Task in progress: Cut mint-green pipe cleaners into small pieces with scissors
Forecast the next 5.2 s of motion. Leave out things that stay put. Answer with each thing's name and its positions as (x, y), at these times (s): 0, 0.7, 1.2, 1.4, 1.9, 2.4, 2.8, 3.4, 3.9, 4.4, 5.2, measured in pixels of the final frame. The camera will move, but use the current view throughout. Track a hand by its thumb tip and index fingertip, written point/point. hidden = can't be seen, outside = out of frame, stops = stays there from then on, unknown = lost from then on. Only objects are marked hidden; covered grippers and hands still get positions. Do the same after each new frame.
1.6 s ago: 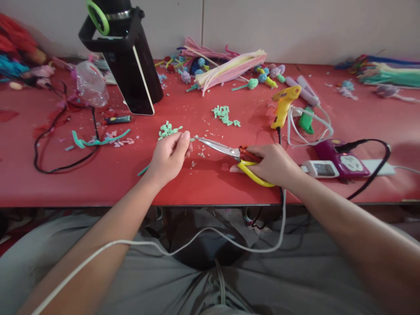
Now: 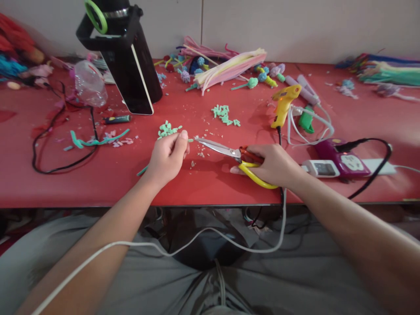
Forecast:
left hand: (147, 125)/(140, 149) (151, 125)/(143, 149) (150, 125)/(144, 148) (149, 125)/(143, 148) (150, 125)/(143, 148) (151, 125)/(145, 146) (151, 125)/(142, 146) (150, 125)/(143, 146) (148, 123)/(144, 143) stops

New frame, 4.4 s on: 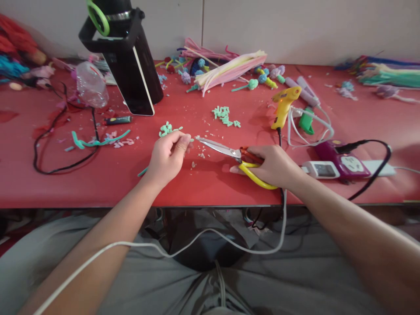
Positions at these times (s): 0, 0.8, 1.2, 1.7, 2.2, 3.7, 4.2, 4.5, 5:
yellow and red handled scissors: (237, 156) (237, 155) (238, 154) (236, 156) (237, 155) (237, 156) (236, 156) (237, 155) (262, 153)
small mint-green pipe cleaner piece: (192, 140) (195, 139) (193, 138) (194, 138) (192, 140) (193, 140) (193, 141) (193, 140) (173, 134)
left hand: (153, 127)/(145, 143) (153, 126)/(147, 144) (153, 126)/(146, 144) (154, 126)/(147, 144) (149, 124)/(144, 147) (150, 125)/(143, 149) (151, 124)/(144, 148) (150, 125)/(144, 148) (118, 121)/(108, 138)
right hand: (186, 162)/(216, 158) (184, 161)/(216, 159) (185, 160)/(215, 159) (184, 162)/(216, 159) (186, 162)/(217, 158) (186, 163)/(218, 158) (185, 163)/(216, 158) (185, 160)/(216, 158) (201, 156)/(225, 157)

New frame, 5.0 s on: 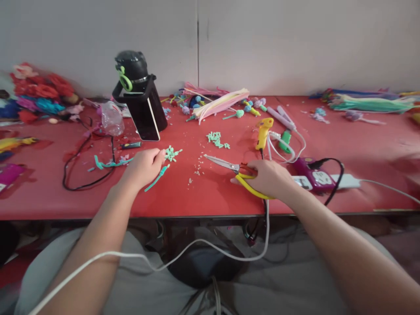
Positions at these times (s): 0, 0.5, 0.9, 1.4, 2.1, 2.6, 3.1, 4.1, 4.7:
yellow and red handled scissors: (238, 170) (244, 174) (249, 170) (246, 180) (251, 158) (235, 161) (229, 163) (231, 161) (231, 167)
small mint-green pipe cleaner piece: hidden hidden hidden hidden (200, 154) (216, 181) (213, 185) (209, 184) (190, 166)
left hand: (123, 146)/(115, 159) (119, 149)/(113, 156) (145, 139)/(142, 143) (176, 138)/(175, 139) (155, 143)/(153, 147) (169, 171)/(164, 170) (169, 174)/(164, 173) (166, 180)/(166, 182) (146, 163)/(146, 169)
right hand: (190, 173)/(210, 173) (199, 174)/(210, 174) (213, 173)/(221, 175) (212, 182)/(218, 182) (207, 166)/(219, 166) (169, 179)/(185, 171) (169, 182)/(182, 174) (167, 177)/(185, 173) (181, 173)/(206, 172)

